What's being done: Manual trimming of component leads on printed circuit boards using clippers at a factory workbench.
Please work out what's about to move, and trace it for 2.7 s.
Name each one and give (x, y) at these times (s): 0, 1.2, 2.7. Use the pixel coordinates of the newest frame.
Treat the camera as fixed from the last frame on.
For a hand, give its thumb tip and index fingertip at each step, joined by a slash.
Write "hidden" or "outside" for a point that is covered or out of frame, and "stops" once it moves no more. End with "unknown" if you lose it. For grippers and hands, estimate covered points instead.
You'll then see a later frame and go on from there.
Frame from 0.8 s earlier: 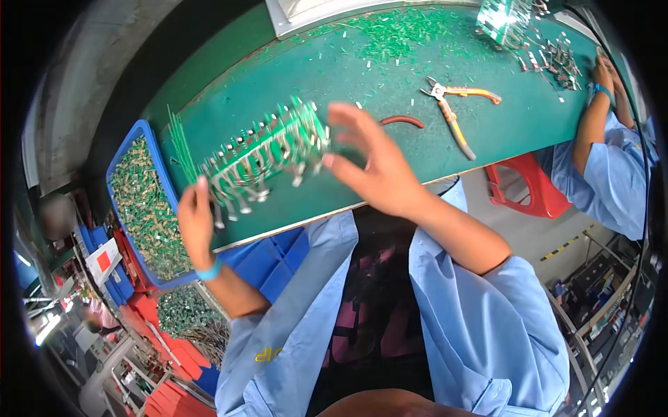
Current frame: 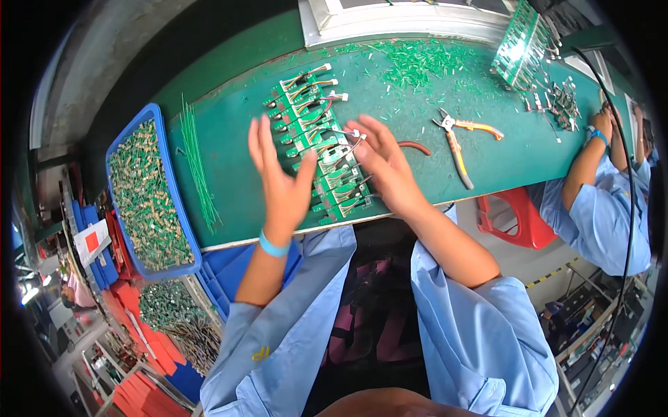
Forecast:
green circuit board panel with wires: (319, 146) (336, 145) (336, 145)
red-handled clippers: (407, 147) (407, 147) (388, 80)
left hand: (315, 156)/(275, 120) (363, 101)/(351, 55) (355, 133)/(347, 86)
right hand: (356, 149)/(357, 117) (281, 148)/(271, 127) (398, 86)/(408, 95)

